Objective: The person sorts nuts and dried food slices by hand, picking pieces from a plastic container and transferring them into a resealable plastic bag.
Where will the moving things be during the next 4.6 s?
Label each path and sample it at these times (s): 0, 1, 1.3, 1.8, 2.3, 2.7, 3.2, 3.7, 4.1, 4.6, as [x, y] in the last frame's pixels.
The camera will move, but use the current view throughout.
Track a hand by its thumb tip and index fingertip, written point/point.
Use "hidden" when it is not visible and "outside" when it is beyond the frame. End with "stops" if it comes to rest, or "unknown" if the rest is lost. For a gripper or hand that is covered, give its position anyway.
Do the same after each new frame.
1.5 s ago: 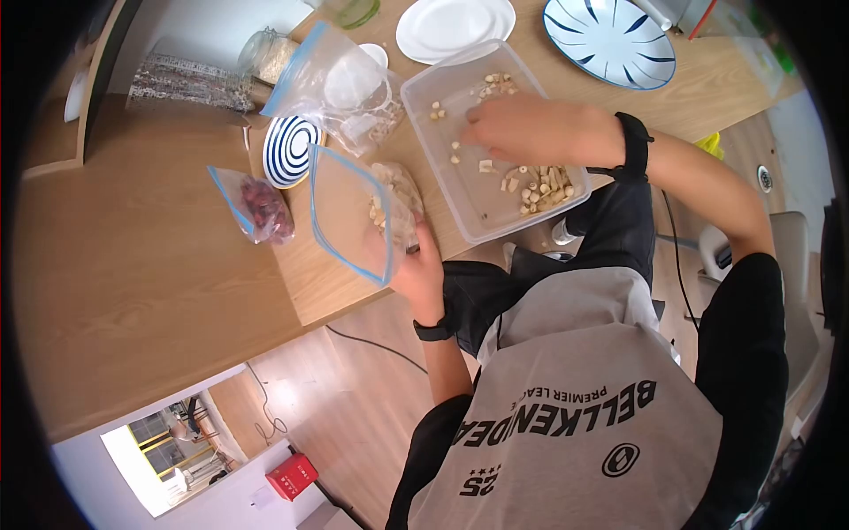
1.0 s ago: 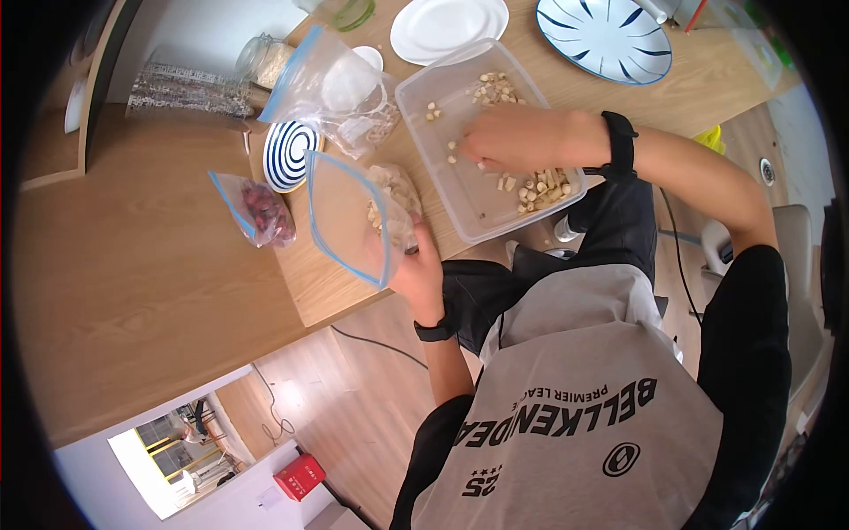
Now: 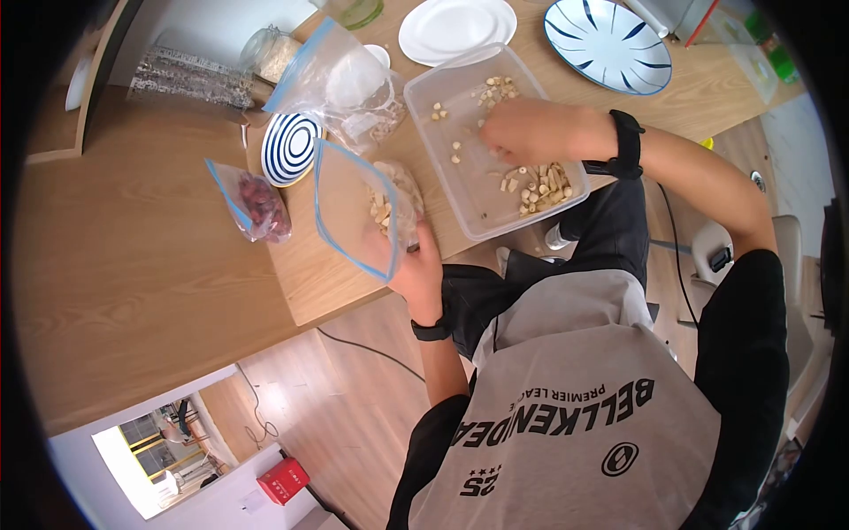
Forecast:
clear zip bag of dried slices: [369, 209] [371, 205] [378, 200] [374, 202] [372, 202] [389, 188] [397, 181] [387, 191] [371, 201] [379, 197]
small beige dried slice: hidden [429, 135] [337, 154] hidden hidden hidden hidden hidden hidden hidden
right hand: [506, 153]/[506, 144] [438, 127]/[436, 127] [376, 153]/[352, 148] [525, 185]/[514, 175] [506, 182]/[506, 175] [494, 171]/[488, 169] [348, 185]/[317, 173] [539, 176]/[504, 170] [529, 177]/[528, 170] [488, 155]/[479, 165]

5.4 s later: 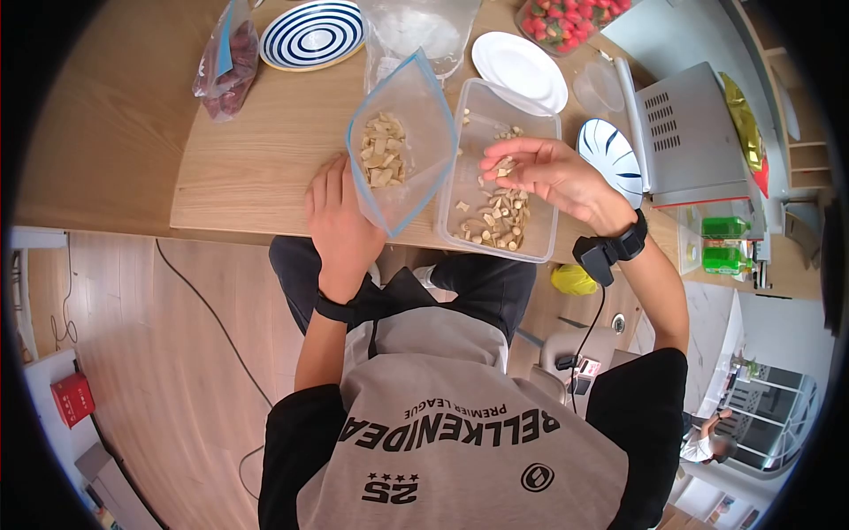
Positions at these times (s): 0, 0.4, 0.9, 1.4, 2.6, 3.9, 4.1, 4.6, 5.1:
clear zip bag of dried slices: [399, 143] [394, 142] [393, 142] [405, 143] [419, 157] [419, 157] [419, 157] [421, 155] [389, 146]
small handful of dried slices: [504, 167] [503, 168] [502, 166] [529, 148] [462, 110] hidden hidden hidden hidden
right hand: [512, 173]/[485, 153] [512, 173]/[490, 156] [510, 155]/[485, 159] [529, 136]/[502, 131] [441, 96]/[388, 74] [455, 44]/[366, 41] [457, 56]/[365, 54] [461, 78]/[370, 83] [587, 184]/[576, 160]

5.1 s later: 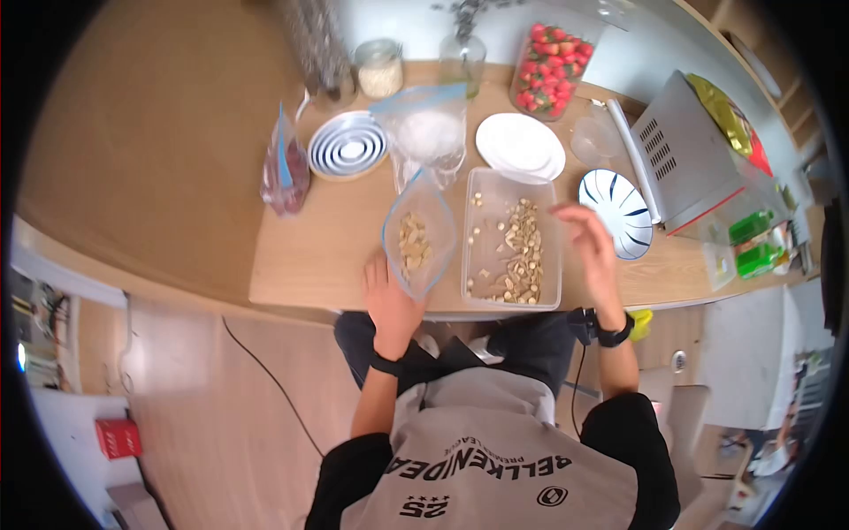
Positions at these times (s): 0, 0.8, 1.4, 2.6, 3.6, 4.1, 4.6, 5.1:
clear zip bag of dried slices: [419, 235] [396, 241] [396, 244] [400, 243] [399, 244] [396, 247] [390, 246] [386, 247]
clear rectangular plastic container: [512, 240] [525, 229] [525, 219] [510, 220] [504, 230] [490, 239] stops
left hand: [420, 279]/[397, 250] [429, 267]/[413, 258] [432, 267]/[413, 254] [428, 269]/[413, 253] [427, 273]/[402, 247] [425, 269]/[412, 253] [423, 271]/[411, 254] [424, 273]/[403, 250]
right hand: [568, 235]/[556, 217] [544, 274]/[556, 274] [551, 267]/[575, 234] [520, 286]/[548, 273] [555, 263]/[556, 238] [542, 273]/[545, 240] [540, 289]/[545, 243] [542, 287]/[542, 239]

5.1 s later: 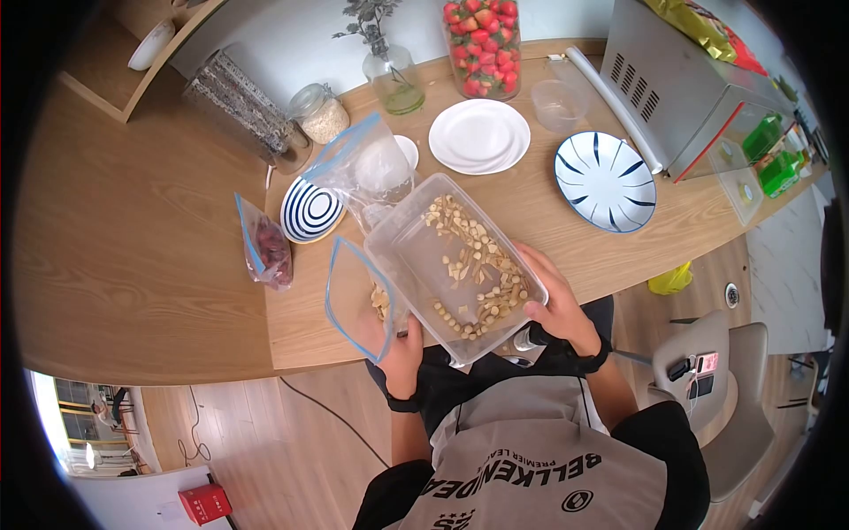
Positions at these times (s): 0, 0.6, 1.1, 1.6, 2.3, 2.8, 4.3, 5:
clear zip bag of dried slices: [365, 299] [370, 297] [370, 295] [373, 295] [373, 296] [372, 296] [373, 293] [378, 287]
clear rectangular plastic container: [455, 268] [468, 260] [479, 245] [479, 246] [480, 251] [480, 252] [482, 255] [474, 259]
right hand: [520, 308]/[514, 249] [534, 273]/[529, 239] [543, 265]/[542, 232] [546, 260]/[542, 232] [550, 261]/[545, 242] [548, 262]/[543, 242] [554, 258]/[552, 236] [508, 300]/[513, 293]

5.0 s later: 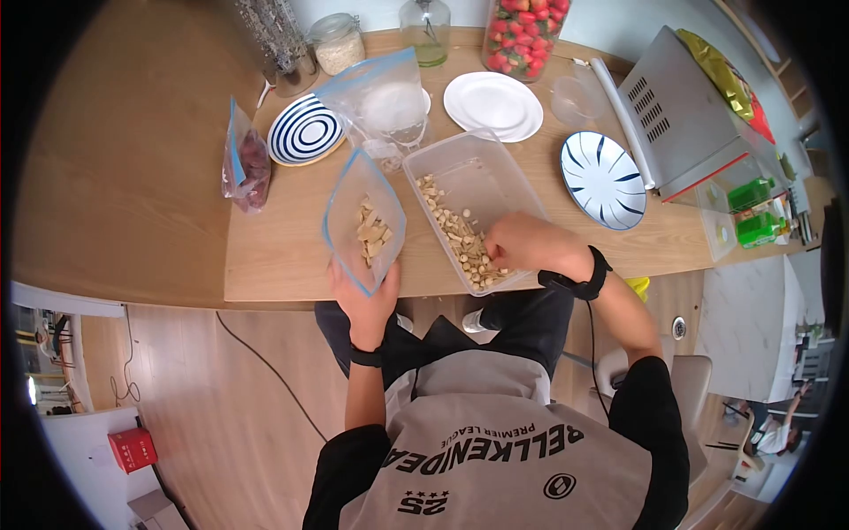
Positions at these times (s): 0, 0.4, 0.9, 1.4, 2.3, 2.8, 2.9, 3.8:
right hand: [495, 264]/[501, 258] [495, 245]/[498, 240] [481, 247]/[473, 240] [489, 221]/[485, 213] [442, 194]/[436, 176] [459, 247]/[456, 237] [458, 243]/[457, 236] [410, 171]/[412, 162]

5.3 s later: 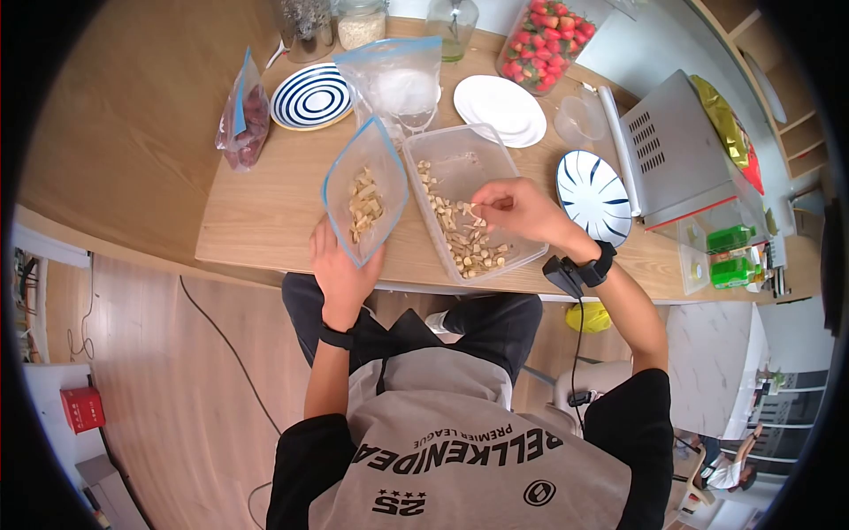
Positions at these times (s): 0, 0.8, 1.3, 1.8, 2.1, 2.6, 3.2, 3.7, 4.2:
clear zip bag of dried slices: [365, 192] [376, 188] [377, 189] [380, 189] [378, 189] [366, 190] [355, 193] [368, 192] [383, 191]
long beige dried slice: [468, 208] [486, 199] [438, 143] hidden hidden hidden hidden hidden hidden
right hand: [477, 212]/[475, 210] [489, 195]/[478, 194] [444, 137]/[430, 134] [402, 141]/[390, 127] [477, 206]/[464, 199] [476, 239]/[473, 234] [475, 231]/[474, 224] [478, 224]/[475, 219] [422, 152]/[413, 136]

